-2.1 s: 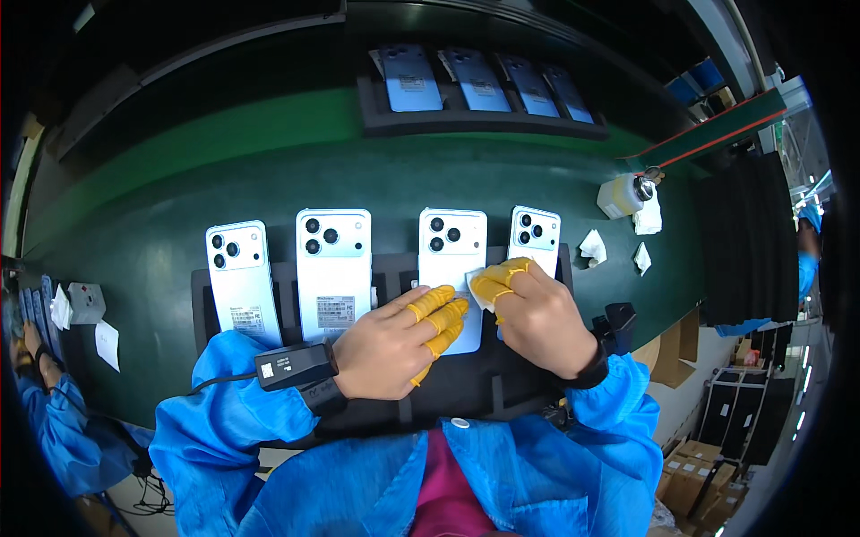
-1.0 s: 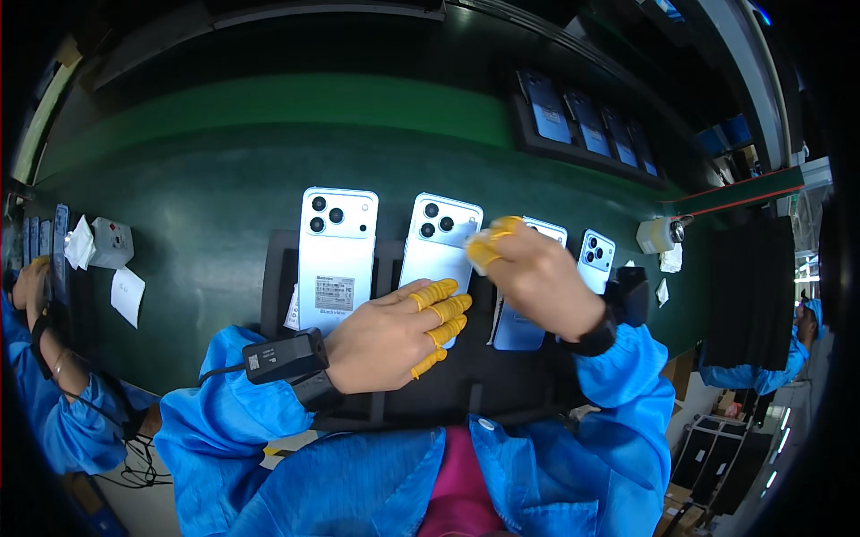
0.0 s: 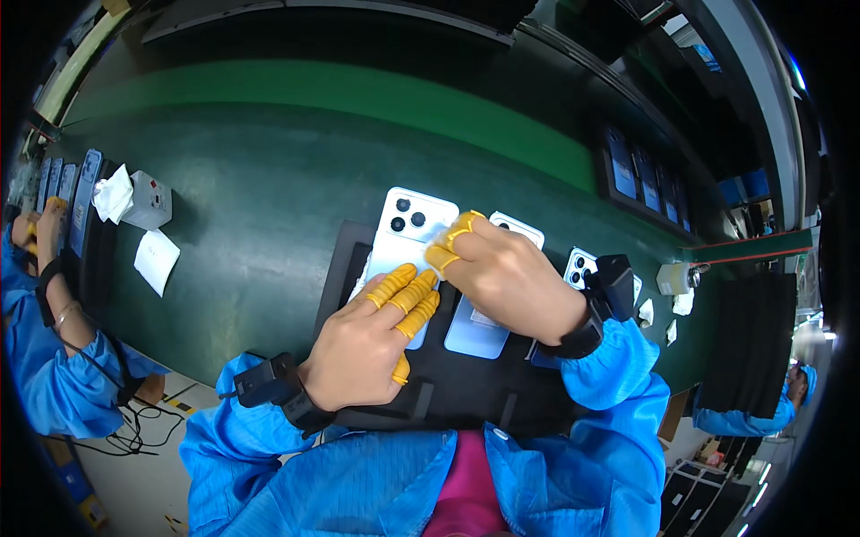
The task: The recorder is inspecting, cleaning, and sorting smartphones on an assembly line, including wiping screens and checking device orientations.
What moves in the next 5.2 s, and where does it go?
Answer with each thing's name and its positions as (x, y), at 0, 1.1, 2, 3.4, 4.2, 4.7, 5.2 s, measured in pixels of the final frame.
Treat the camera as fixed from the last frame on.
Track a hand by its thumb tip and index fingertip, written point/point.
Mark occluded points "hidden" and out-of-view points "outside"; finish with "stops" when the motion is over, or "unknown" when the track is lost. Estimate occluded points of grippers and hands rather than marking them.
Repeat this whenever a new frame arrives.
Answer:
light blue smartphone: (406, 259) (406, 259) (406, 259) (432, 291) (330, 218) (364, 247) (380, 269)
light blue smartphone: (634, 289) (634, 289) (634, 289) (650, 398) (659, 317) (659, 342) (597, 371)
left hand: (397, 350)/(429, 298) (402, 345)/(434, 304) (398, 333)/(434, 299) (469, 301)/(477, 224) (257, 230)/(309, 213) (310, 236)/(390, 250) (328, 232)/(367, 220)
right hand: (457, 275)/(442, 257) (472, 294)/(453, 274) unknown

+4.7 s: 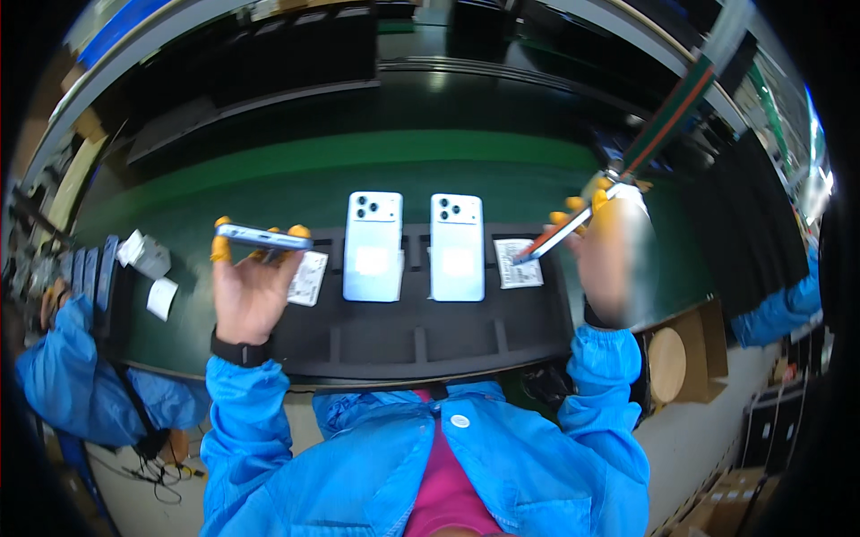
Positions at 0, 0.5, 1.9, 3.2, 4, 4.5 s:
light blue smartphone: (263, 238) (274, 248) (292, 280) (292, 280) (292, 280) (311, 148)
light blue smartphone: (374, 246) (374, 246) (386, 281) (363, 248) (367, 309) (362, 160)
light blue smartphone: (457, 247) (457, 247) (452, 276) (464, 267) (447, 305) (418, 154)
light blue smartphone: (558, 234) (522, 297) (518, 306) (518, 306) (518, 306) (471, 145)
black foam tray: (417, 302) (417, 302) (417, 302) (417, 302) (407, 306) (389, 169)
left hand: (221, 226)/(269, 228) (222, 216)/(256, 217) (405, 328)/(401, 236) (326, 200)/(351, 206) (255, 328)/(241, 315) (280, 176)/(271, 174)
right hand: (595, 200)/(587, 187) (505, 267)/(532, 224) (443, 327)/(435, 253) (444, 256)/(489, 183) (554, 307)/(568, 299) (503, 143)/(516, 134)

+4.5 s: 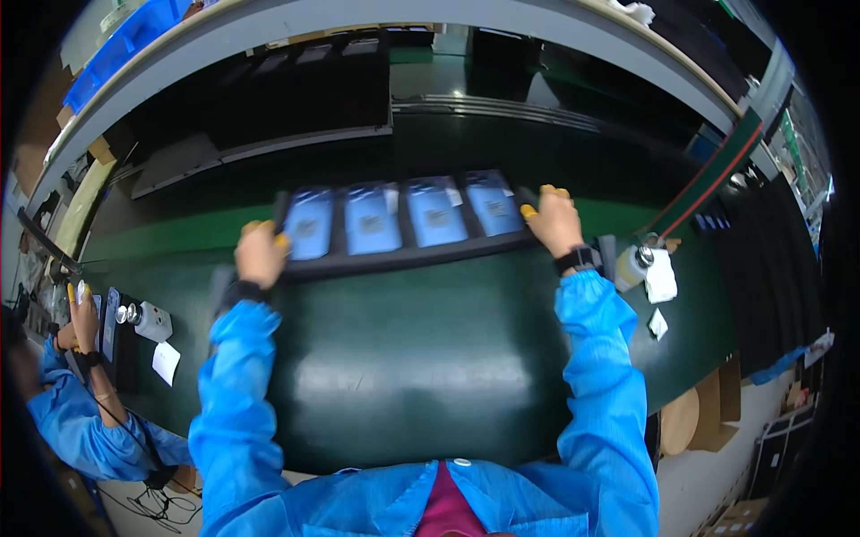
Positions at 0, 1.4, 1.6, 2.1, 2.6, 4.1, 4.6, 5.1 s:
light blue smartphone: (309, 223) (579, 152) (579, 152) (579, 152) (579, 152) hidden hidden hidden
light blue smartphone: (372, 217) (607, 156) (607, 156) (607, 156) (607, 156) hidden hidden hidden
light blue smartphone: (434, 211) (629, 161) (629, 161) (629, 161) (629, 161) hidden hidden hidden
light blue smartphone: (493, 204) (648, 165) (648, 165) (648, 165) (648, 165) hidden hidden hidden
black foam tray: (403, 224) (610, 159) (610, 159) (610, 159) (610, 159) hidden hidden hidden
black foam tray: (302, 60) (296, 73) (293, 75) (277, 298) (411, 345) (418, 355) (422, 341) (414, 396)
light blue smartphone: hidden hidden hidden (211, 201) (292, 315) (302, 361) (301, 341) (281, 412)
light blue smartphone: hidden hidden hidden (225, 228) (371, 327) (384, 342) (387, 329) (378, 391)
light blue smartphone: hidden hidden hidden (247, 273) (456, 344) (473, 339) (474, 328) (475, 390)
light blue smartphone: hidden hidden hidden (291, 333) (528, 323) (547, 324) (549, 322) (561, 381)
left hand: (282, 238)/(272, 234) (310, 85)/(309, 89) (302, 87)/(299, 90) (200, 381)/(215, 353) (410, 462)/(419, 431) (255, 360)/(243, 348) (240, 295)/(249, 276) (220, 353)/(223, 321)
right hand: (528, 208)/(543, 196) (543, 339)/(548, 313) (547, 345)/(551, 321) (551, 342)/(552, 324) (605, 316)/(608, 303) (581, 341)/(591, 302) (567, 290)/(577, 272) (598, 337)/(601, 301)

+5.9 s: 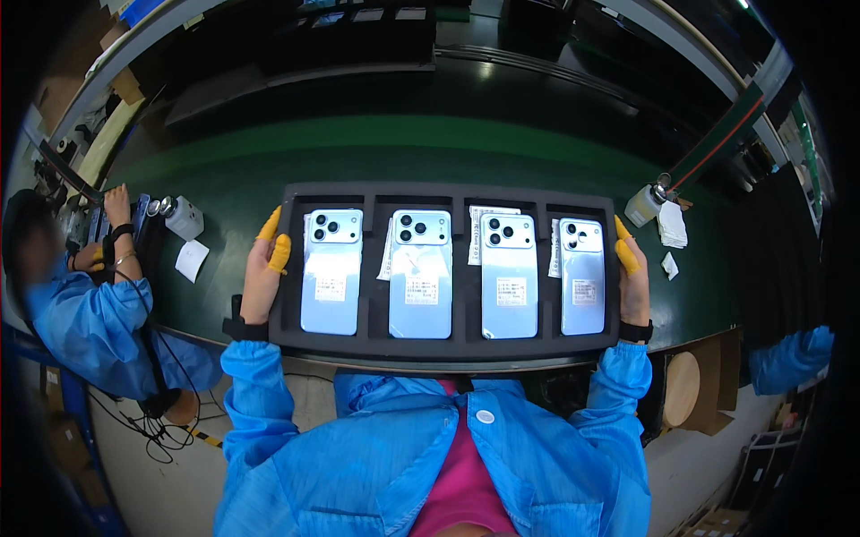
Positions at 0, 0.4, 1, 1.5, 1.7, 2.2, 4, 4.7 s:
light blue smartphone: (332, 271) (336, 271) (334, 231) (334, 213) stops
light blue smartphone: (421, 274) (420, 273) (420, 273) (421, 276) (420, 269) (420, 223) stops
light blue smartphone: (509, 275) (505, 277) (505, 277) (505, 281) (507, 275) (498, 222) stops
light blue smartphone: (582, 277) (574, 281) (573, 245) (568, 228) stops
left hand: (288, 239)/(283, 218) (349, 225)/(343, 211) (359, 175)/(337, 161) (431, 233)/(426, 215) (436, 221)/(424, 203) (405, 158)/(386, 139) (509, 285)/(533, 271) (539, 334)/(568, 288)
right hand: (622, 238)/(608, 219) (567, 236)/(570, 228) (561, 198)/(577, 181) (478, 240)/(488, 223) (474, 245)/(493, 209) (516, 173)/(540, 149) (555, 283)/(553, 272) (592, 216)/(580, 227)

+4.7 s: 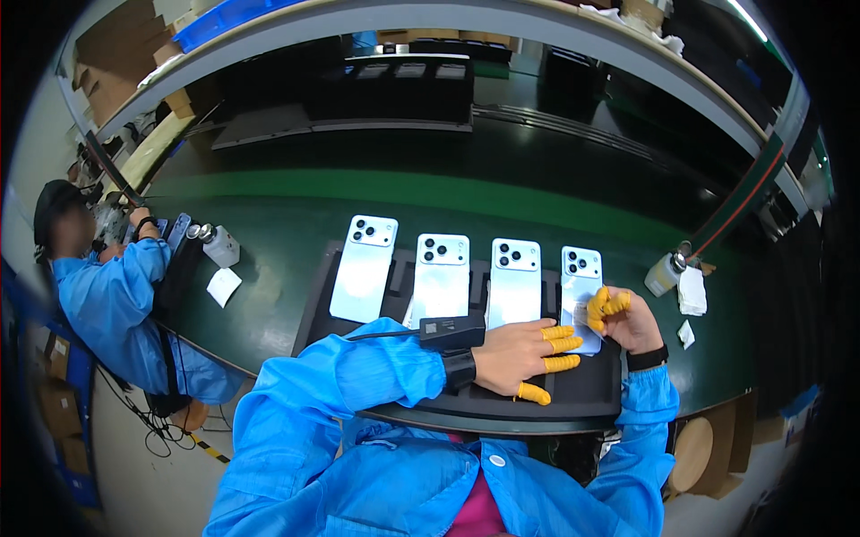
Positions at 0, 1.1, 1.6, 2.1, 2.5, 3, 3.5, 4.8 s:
clear protective films: (578, 298) (534, 296) (515, 306) (577, 183) (481, 236) (483, 245) (468, 247) (421, 248)
left hand: (544, 400)/(578, 357) (488, 446)/(515, 412) (492, 376)/(505, 350) (498, 382)/(507, 343) (421, 414)/(443, 385) (407, 368)/(411, 341) (460, 384)/(451, 324) (367, 366)/(353, 317)
right hand: (610, 287)/(596, 298) (499, 345)/(496, 323) (515, 306)/(518, 306) (527, 244)/(530, 224) (427, 339)/(440, 314) (432, 339)/(433, 325) (501, 203)/(487, 214) (356, 272)/(359, 272)

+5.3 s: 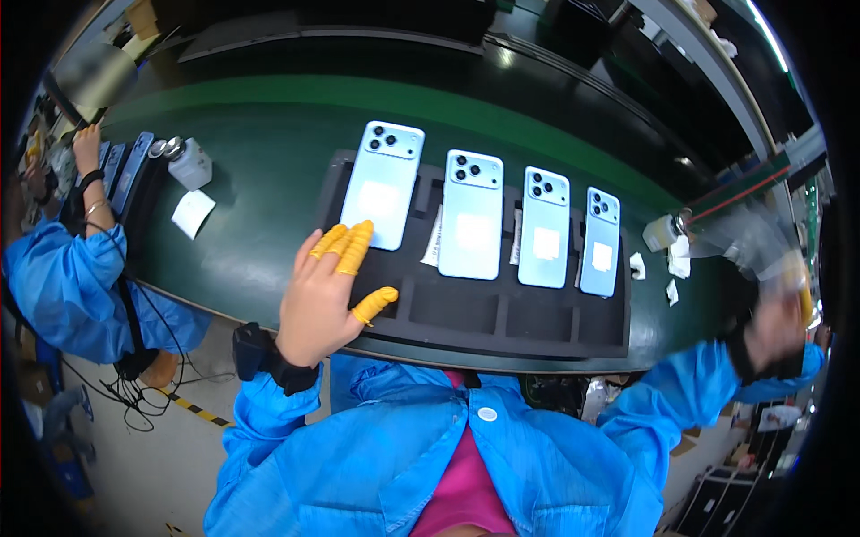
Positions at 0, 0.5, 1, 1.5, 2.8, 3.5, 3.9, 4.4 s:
clear protective films: (746, 242) (677, 399) hidden hidden hidden hidden hidden hidden
white cleaning wipe: (637, 266) (637, 266) (637, 266) (637, 266) (594, 190) (685, 230) (592, 204) (620, 219)
left hand: (389, 295)/(369, 230) (377, 286)/(356, 229) (358, 277)/(340, 225) (337, 251)/(314, 209) (498, 173)/(509, 153) (566, 292)/(590, 260) (568, 318)/(581, 286) (571, 315)/(579, 286)
right hand: (763, 255)/(753, 242) (692, 399)/(688, 394) (593, 385)/(588, 388) (643, 290)/(656, 280) (601, 200)/(593, 180) (678, 245)/(677, 236) (602, 234)/(599, 225) (621, 243)/(617, 231)

